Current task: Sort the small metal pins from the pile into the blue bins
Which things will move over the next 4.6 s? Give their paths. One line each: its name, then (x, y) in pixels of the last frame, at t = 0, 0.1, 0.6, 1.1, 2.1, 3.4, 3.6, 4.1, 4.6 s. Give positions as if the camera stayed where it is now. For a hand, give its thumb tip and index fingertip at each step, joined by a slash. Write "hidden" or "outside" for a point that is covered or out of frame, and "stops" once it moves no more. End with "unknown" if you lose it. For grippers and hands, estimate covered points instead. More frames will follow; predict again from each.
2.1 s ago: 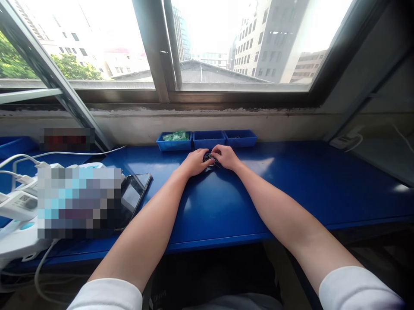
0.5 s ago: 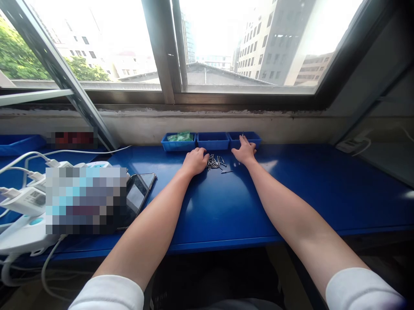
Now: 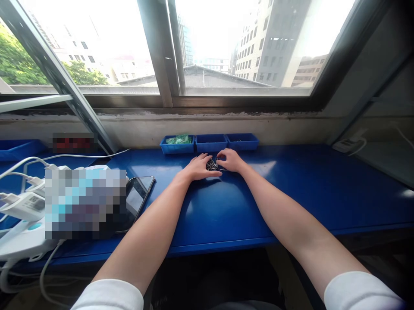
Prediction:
small metal pin: hidden hidden hidden (217, 160) (211, 153) hidden hidden hidden hidden
left hand: (219, 174)/(213, 156) (219, 175)/(213, 157) (218, 171)/(215, 159) (216, 169)/(215, 160) (207, 153)/(209, 155) (202, 158)/(201, 157) (207, 158)/(203, 155) (218, 176)/(211, 156) (218, 171)/(211, 156)
right hand: (218, 161)/(216, 158) (216, 163)/(215, 161) (217, 161)/(215, 160) (217, 161)/(219, 164) (214, 152)/(214, 153) (238, 151)/(241, 138) (244, 150)/(246, 138) (229, 154)/(227, 152) (226, 179)/(224, 175)

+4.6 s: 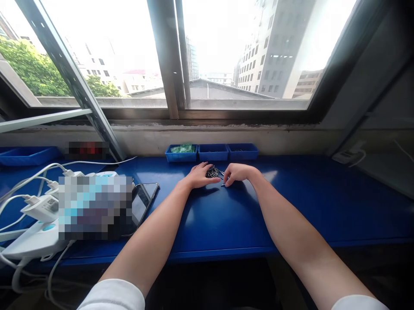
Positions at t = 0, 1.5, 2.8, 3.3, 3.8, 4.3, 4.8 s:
small metal pin: (224, 185) (230, 150) hidden hidden hidden hidden hidden
small metal pin: hidden hidden hidden (221, 167) (216, 165) (214, 164) (225, 154)
left hand: (219, 180)/(213, 165) (207, 162)/(205, 159) (220, 180)/(214, 168) (219, 177)/(213, 167) (212, 166)/(214, 167) (211, 164)/(212, 163) (203, 163)/(204, 160)
right hand: (227, 187)/(225, 184) (234, 157)/(232, 150) (220, 171)/(222, 173) (222, 166)/(222, 168) (216, 162)/(216, 162) (220, 163)/(217, 164) (226, 161)/(224, 155)

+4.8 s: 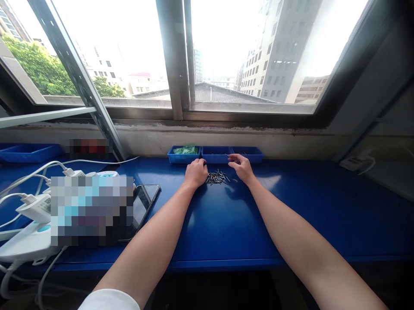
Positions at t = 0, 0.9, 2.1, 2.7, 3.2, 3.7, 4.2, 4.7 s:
left hand: (206, 165)/(207, 162) (221, 178)/(213, 166) (221, 183)/(215, 168) (216, 170)/(219, 169) (214, 168)/(216, 170) (218, 169)/(219, 166) (217, 167)/(218, 169) (212, 166)/(213, 168)
right hand: (231, 163)/(228, 157) (235, 164)/(233, 158) (221, 169)/(220, 172) (219, 167)/(219, 167) (219, 171)/(218, 171) (219, 167)/(220, 164) (219, 165)/(221, 168) (219, 171)/(216, 164)

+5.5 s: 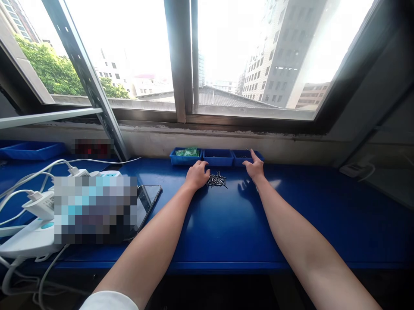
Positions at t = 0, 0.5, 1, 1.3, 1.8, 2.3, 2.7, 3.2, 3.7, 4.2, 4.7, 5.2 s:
small metal pin: hidden hidden hidden hidden (221, 172) (219, 170) (217, 169) (219, 167) (229, 161) (221, 168) (221, 165) (235, 160)
left hand: (210, 169)/(209, 165) (211, 173)/(211, 171) (211, 172)/(212, 173) (209, 171)/(212, 173) (216, 174)/(219, 169) (217, 172)/(218, 172) (216, 170)/(218, 172) (217, 171)/(217, 164) (203, 166)/(203, 169) (219, 172)/(220, 168) (217, 171)/(215, 163) (211, 170)/(210, 169)
right hand: (244, 163)/(252, 149) (241, 165)/(239, 158) (225, 176)/(224, 178) (224, 176)/(224, 178) (222, 170)/(222, 177) (220, 168)/(220, 172) (222, 167)/(219, 170) (224, 166)/(220, 167) (238, 155)/(229, 161) (225, 168)/(222, 168) (228, 167)/(223, 164) (236, 163)/(236, 162)

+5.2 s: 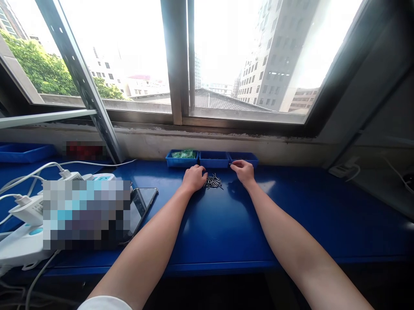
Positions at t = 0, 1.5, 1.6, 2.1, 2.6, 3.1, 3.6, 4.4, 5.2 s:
left hand: (207, 172)/(206, 171) (210, 174)/(207, 172) (211, 174)/(207, 171) (219, 189)/(212, 171) (218, 188)/(212, 173) (218, 188)/(212, 172) (214, 173)/(215, 175) (214, 172)/(215, 165) (212, 171)/(212, 172)
right hand: (232, 165)/(232, 164) (226, 173)/(227, 154) (228, 171)/(233, 152) (218, 174)/(215, 174) (218, 177)/(216, 178) (216, 170)/(222, 180) (218, 166)/(224, 178) (218, 172)/(217, 169) (217, 170)/(216, 168)

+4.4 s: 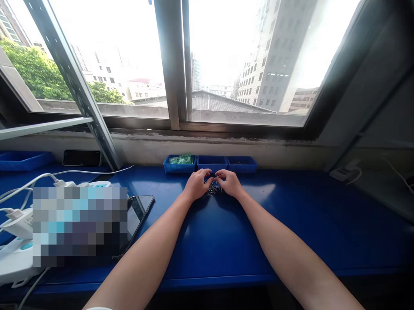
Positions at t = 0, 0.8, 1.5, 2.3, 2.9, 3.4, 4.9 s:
small metal pin: (214, 177) (213, 176) (211, 171) (240, 159) hidden hidden hidden
left hand: (212, 178)/(213, 171) (210, 178)/(210, 178) (209, 177)/(208, 172) (200, 176)/(200, 181) (206, 176)/(203, 176) (202, 175)/(204, 175) (216, 186)/(212, 177)
right hand: (216, 178)/(215, 175) (215, 176)/(214, 174) (219, 176)/(215, 170) (238, 171)/(243, 160) (232, 175)/(238, 157) (216, 180)/(211, 178) (216, 173)/(219, 182)

